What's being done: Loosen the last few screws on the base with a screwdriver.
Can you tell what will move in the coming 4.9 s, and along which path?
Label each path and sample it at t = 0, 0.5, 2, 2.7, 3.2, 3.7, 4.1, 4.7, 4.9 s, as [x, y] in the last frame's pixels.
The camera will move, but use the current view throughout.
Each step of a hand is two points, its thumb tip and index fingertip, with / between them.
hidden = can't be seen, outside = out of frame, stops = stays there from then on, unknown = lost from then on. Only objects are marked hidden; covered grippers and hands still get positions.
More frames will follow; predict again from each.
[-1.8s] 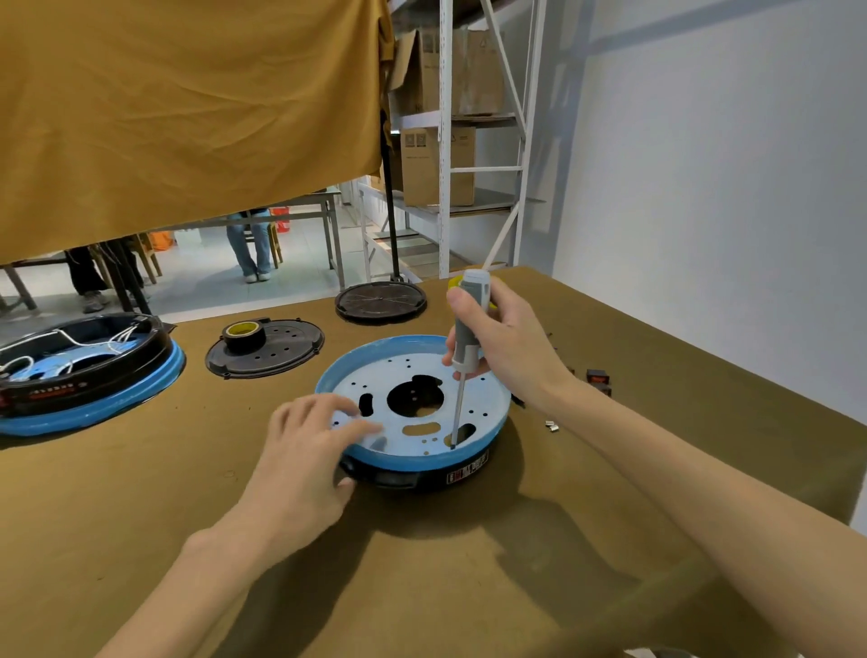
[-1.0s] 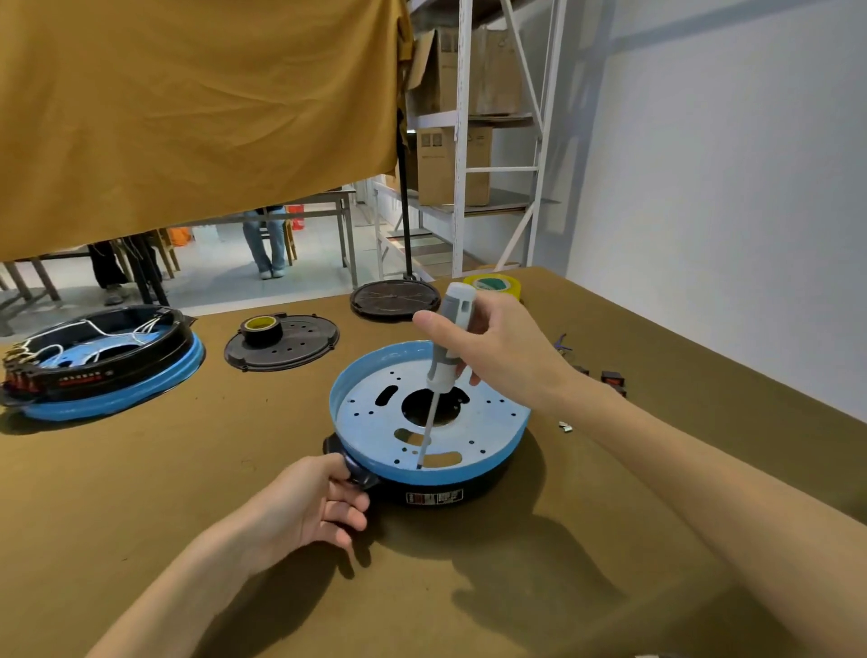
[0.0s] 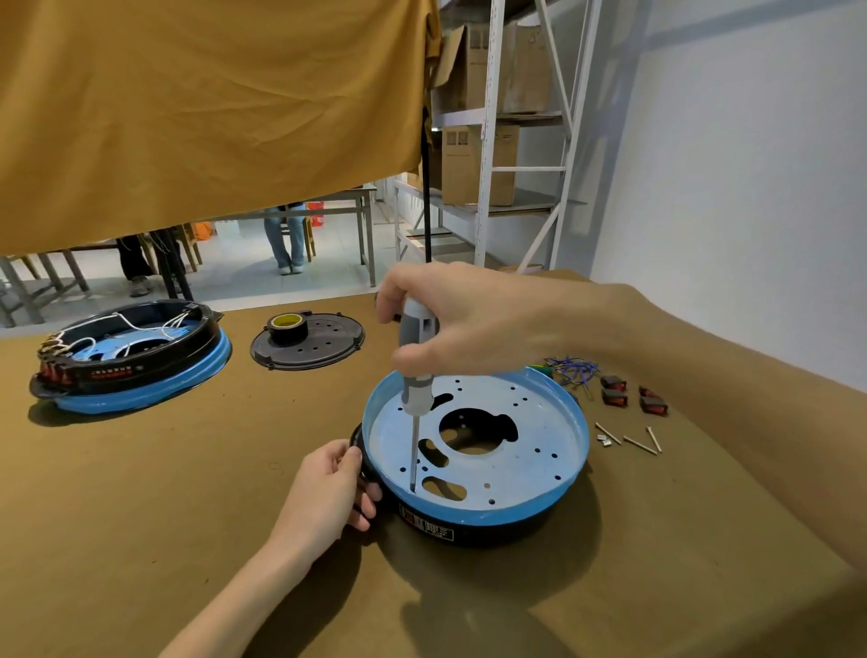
grey-handled screwdriver: [417, 389] [423, 392] [433, 380] [428, 383] [419, 382] [435, 381] stops
left hand: [355, 443]/[370, 435] [356, 443]/[374, 457] [389, 460]/[366, 433] [384, 464]/[363, 430] [388, 464]/[370, 444] [387, 464]/[363, 434] [387, 461]/[376, 455] [381, 462]/[403, 501] [380, 462]/[402, 501]
right hand: [385, 354]/[388, 323] [376, 356]/[403, 326] [398, 340]/[404, 323] [406, 362]/[393, 321] [408, 372]/[381, 320] [404, 358]/[410, 332] [392, 345]/[410, 325] [416, 368]/[399, 331] [389, 352]/[420, 327]

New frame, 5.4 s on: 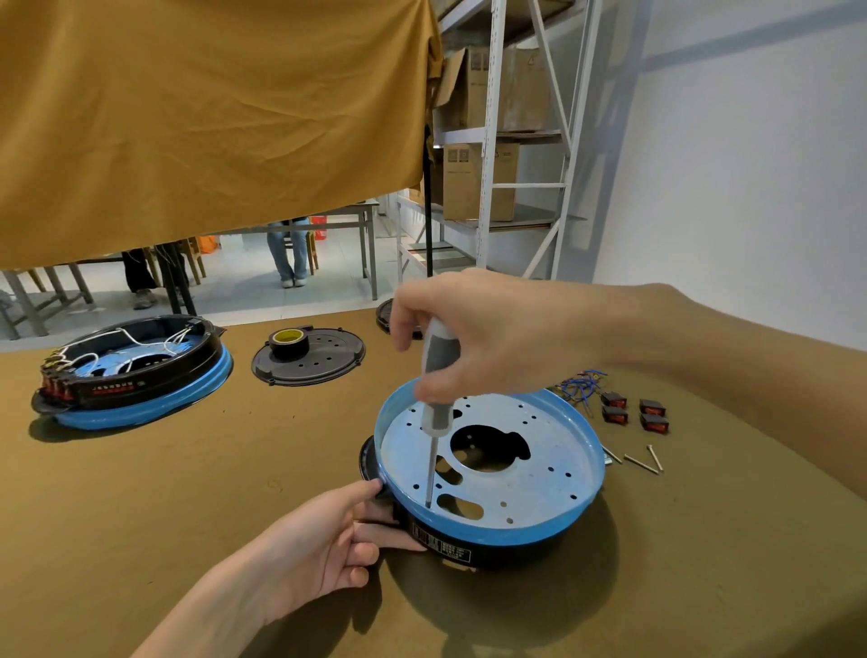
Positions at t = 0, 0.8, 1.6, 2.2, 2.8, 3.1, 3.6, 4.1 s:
grey-handled screwdriver: [438, 410] [431, 396] [436, 400] [444, 396] [430, 396] [431, 396] [432, 396] [454, 397]
long silver screw: [428, 507] [430, 493] [433, 497] [432, 494] [432, 488] [432, 497] stops
left hand: [379, 482]/[402, 519] [386, 483]/[407, 513] [397, 514]/[409, 510] [397, 517]/[404, 504] stops
right hand: [412, 389]/[404, 351] [401, 375]/[384, 347] [419, 379]/[407, 363] [377, 361]/[439, 342] [418, 402]/[384, 365] [417, 375]/[395, 356] [403, 391]/[390, 363] [387, 367]/[444, 341]

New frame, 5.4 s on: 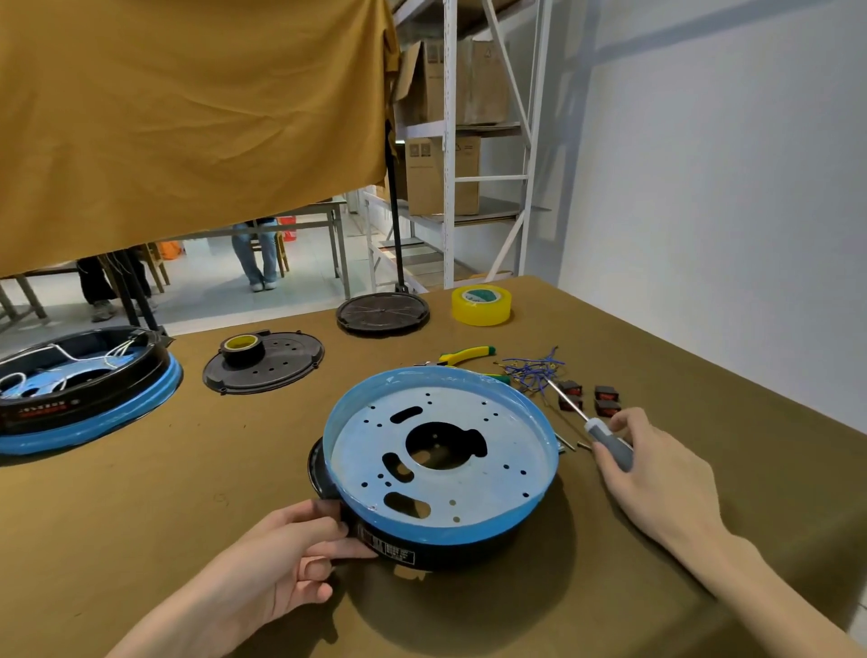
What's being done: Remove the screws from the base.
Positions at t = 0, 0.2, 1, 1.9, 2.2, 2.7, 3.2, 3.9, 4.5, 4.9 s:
right hand: [595, 445]/[612, 433] [613, 446]/[620, 431] [408, 461]/[399, 463] [376, 515]/[370, 507] [371, 517]/[368, 504] [371, 517]/[365, 518] [365, 517]/[370, 515] [371, 516]/[365, 517] [368, 518]/[366, 517] [364, 515]/[366, 512]

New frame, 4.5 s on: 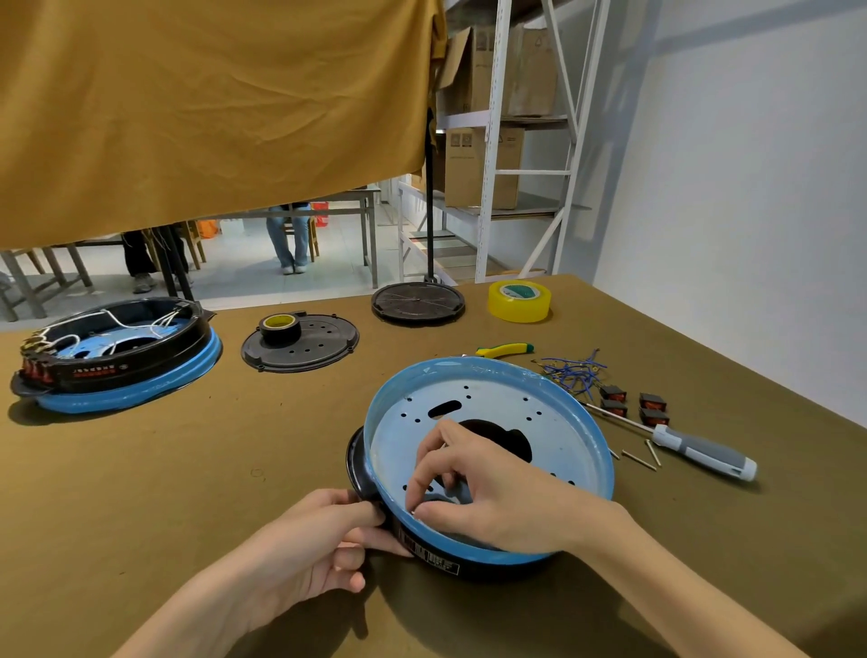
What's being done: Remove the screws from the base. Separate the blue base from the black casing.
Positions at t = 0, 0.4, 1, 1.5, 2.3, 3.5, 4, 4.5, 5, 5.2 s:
blue perforated base: [489, 448] [489, 448] [479, 449] [486, 453] [491, 431] [767, 397] [801, 414] [674, 353] [463, 345] [425, 357]
black ring casing: [478, 521] [478, 521] [470, 513] [472, 514] [469, 487] [469, 487] [471, 478] [462, 481] [447, 486] [453, 504]
long silver screw: [413, 511] [410, 509] [587, 374] [630, 424] hidden hidden hidden hidden hidden hidden
left hand: [386, 519]/[389, 513] [386, 515]/[386, 507] [389, 542]/[385, 510] [400, 573]/[394, 530] [414, 550]/[408, 521] [629, 449]/[620, 445] [594, 468]/[591, 435] [580, 519]/[571, 457] [367, 426]/[363, 393] [367, 448]/[379, 437]
right hand: [410, 508]/[408, 508] [406, 505]/[408, 503] [586, 377]/[584, 372] [632, 431]/[628, 425] [499, 510]/[509, 511] [690, 425]/[686, 429] [719, 432]/[720, 433] [609, 385]/[611, 386] [430, 362]/[428, 356] [399, 385]/[396, 383]

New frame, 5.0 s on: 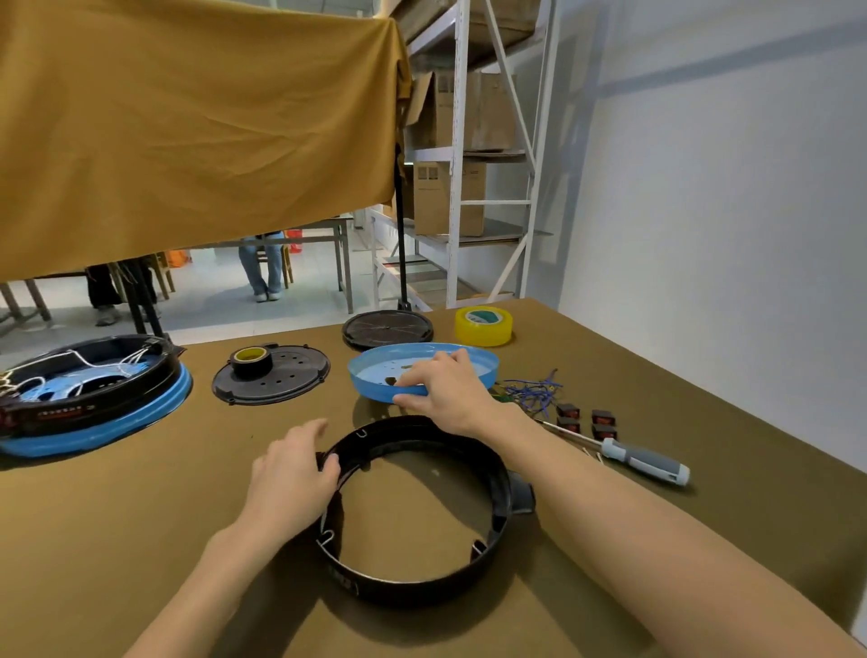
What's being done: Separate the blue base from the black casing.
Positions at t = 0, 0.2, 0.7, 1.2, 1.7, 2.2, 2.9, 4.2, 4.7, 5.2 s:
blue perforated base: [423, 373] [389, 385] stops
black ring casing: [413, 507] [417, 525] [436, 526] [488, 463] [456, 448] [443, 450] [500, 504] [409, 522] stops
long silver screw: hidden hidden hidden hidden hidden hidden hidden hidden [514, 458] [504, 502]
left hand: [335, 454]/[331, 422] [335, 476]/[346, 464] [350, 473]/[361, 458] [367, 406]/[390, 419] [348, 377]/[371, 411] [341, 398]/[362, 419] [451, 580]/[454, 528] [532, 530]/[516, 514] [530, 530]/[509, 515] [527, 532]/[517, 521]
right hand: [394, 390]/[393, 383] [366, 413]/[363, 410] [469, 443]/[477, 417] [508, 485]/[509, 505] [541, 396]/[529, 449] [531, 405]/[511, 432] [554, 449]/[550, 421] [546, 444]/[554, 449] [521, 436]/[514, 445] [503, 488]/[496, 489]

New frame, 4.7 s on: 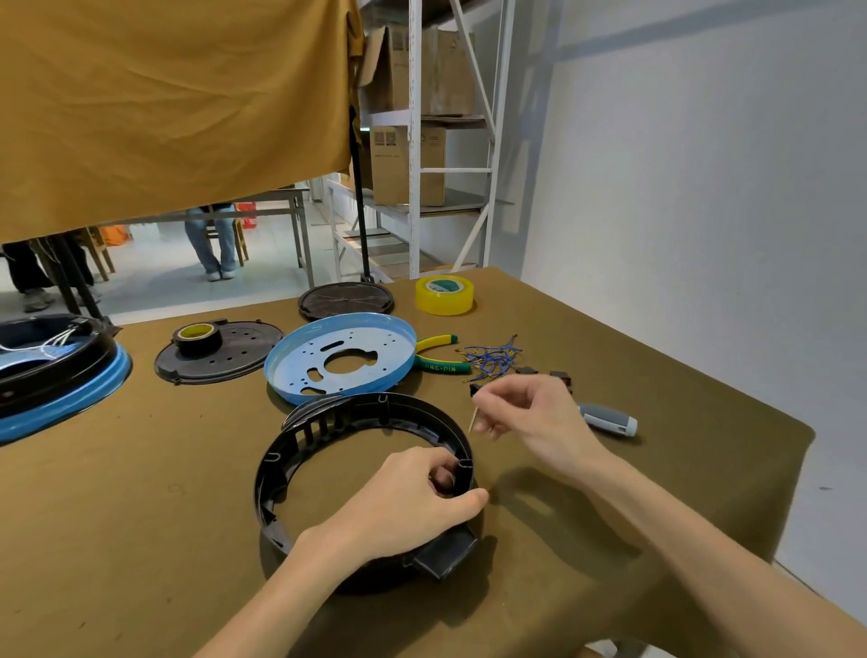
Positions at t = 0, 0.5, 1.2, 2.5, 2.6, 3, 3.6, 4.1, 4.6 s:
black ring casing: [366, 488] [367, 489] [357, 486] [346, 476] [340, 469] [336, 462] [326, 446] [338, 467] [347, 447]
long silver screw: [473, 419] [463, 462] [447, 457] hidden hidden hidden [448, 479] hidden hidden
left hand: [488, 486]/[469, 475] [485, 489]/[476, 480] [474, 486]/[461, 485] [450, 480]/[443, 491] [445, 468]/[443, 478] [439, 448]/[435, 451] [412, 415]/[408, 383] [445, 469]/[448, 445] [472, 455]/[470, 431]
right hand: [479, 398]/[472, 407] [461, 449]/[454, 450] [446, 444]/[443, 447] [434, 454]/[429, 450] [429, 442]/[425, 448] [432, 403]/[419, 451] [451, 477]/[438, 471] [495, 423]/[491, 419] [448, 417]/[434, 421]

